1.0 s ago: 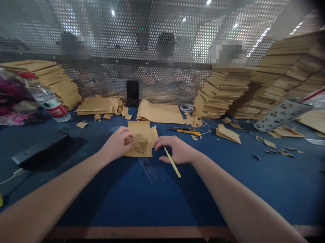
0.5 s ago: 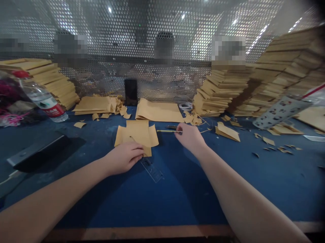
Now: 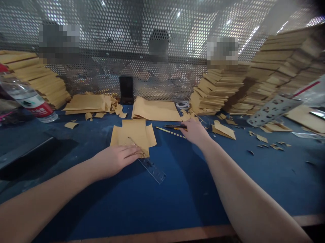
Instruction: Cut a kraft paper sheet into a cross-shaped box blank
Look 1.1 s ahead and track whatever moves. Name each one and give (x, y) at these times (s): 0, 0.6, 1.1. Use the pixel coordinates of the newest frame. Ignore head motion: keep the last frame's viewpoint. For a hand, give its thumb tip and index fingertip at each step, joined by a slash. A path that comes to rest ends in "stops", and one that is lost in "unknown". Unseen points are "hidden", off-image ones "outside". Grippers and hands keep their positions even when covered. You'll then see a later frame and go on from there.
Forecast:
yellow utility knife: (179, 127) (174, 121) (151, 126)
left hand: (134, 165)/(140, 157) (132, 165)/(135, 162) (143, 188)/(152, 163)
right hand: (177, 128)/(180, 124) (172, 122)/(176, 118) (158, 132)/(153, 127)

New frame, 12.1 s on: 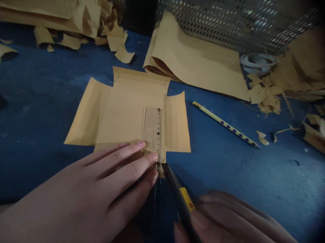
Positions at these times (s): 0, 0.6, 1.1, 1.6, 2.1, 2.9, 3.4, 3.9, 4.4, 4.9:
cross-shaped kraft paper blank: (131, 120) (131, 120) (131, 120) (131, 120) (131, 120) (127, 116) (101, 148) (98, 145) (101, 146) (105, 136)
clear plastic ruler: (151, 159) (150, 159) (148, 159) (144, 156) (139, 169) (137, 169) (132, 183) (144, 195) (148, 181) (152, 177)
yellow utility knife: hidden hidden hidden hidden (199, 240) (217, 187) (210, 185) (248, 225) hidden hidden
left hand: (143, 211)/(162, 175) (143, 219)/(159, 179) (146, 229)/(158, 179) (151, 211)/(167, 174) (138, 208)/(155, 175) (101, 182)/(128, 149) outside/(117, 218) (130, 210)/(147, 182) (146, 189)/(162, 151) (144, 197)/(166, 148)

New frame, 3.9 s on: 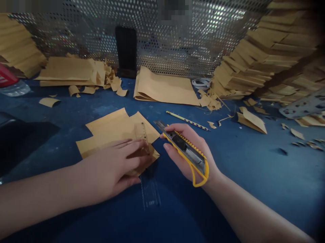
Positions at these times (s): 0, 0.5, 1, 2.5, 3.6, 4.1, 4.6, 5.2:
clear plastic ruler: (146, 161) (146, 155) (148, 154) (148, 154) (147, 153) (147, 154) (147, 155) (142, 156)
yellow utility knife: (185, 152) (197, 161) (190, 159) (175, 168) (157, 170) (158, 168) (165, 165) (172, 162)
left hand: (139, 171)/(147, 159) (147, 162)/(153, 141) (147, 171)/(155, 138) (147, 172)/(155, 141) (151, 168)/(154, 140) (150, 169)/(154, 139) (150, 168)/(154, 139) (142, 166)/(144, 146)
right hand: (165, 144)/(165, 132) (174, 148)/(172, 140) (172, 153)/(172, 147) (168, 161)/(168, 158) (156, 165)/(158, 183) (140, 174)/(152, 175) unknown

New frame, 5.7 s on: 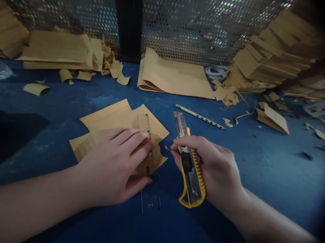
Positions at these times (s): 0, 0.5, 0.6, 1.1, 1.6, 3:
cross-shaped kraft paper blank: (121, 134) (119, 136) (120, 150) (120, 150) (120, 150) (147, 133)
yellow utility knife: (188, 163) (194, 177) (192, 172) (190, 169) (187, 163) (187, 158)
left hand: (148, 170)/(150, 147) (148, 177)/(159, 167) (134, 147)/(138, 135) (90, 99)/(78, 81) (99, 105)/(97, 85) (135, 182)/(143, 154)
right hand: (179, 153)/(171, 146) (166, 162)/(174, 154) (168, 157)/(173, 150) (172, 152)/(169, 145) (169, 146)/(168, 141) (195, 153)/(180, 144)

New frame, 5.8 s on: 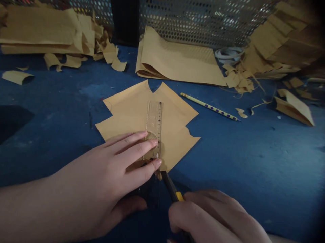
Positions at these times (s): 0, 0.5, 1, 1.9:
clear plastic ruler: (153, 147) (153, 147) (152, 149) (131, 143)
yellow utility knife: hidden hidden (220, 207) (214, 196)
left hand: (141, 184)/(162, 162) (148, 186)/(160, 164) (146, 193)/(161, 163) (127, 156)/(137, 153)

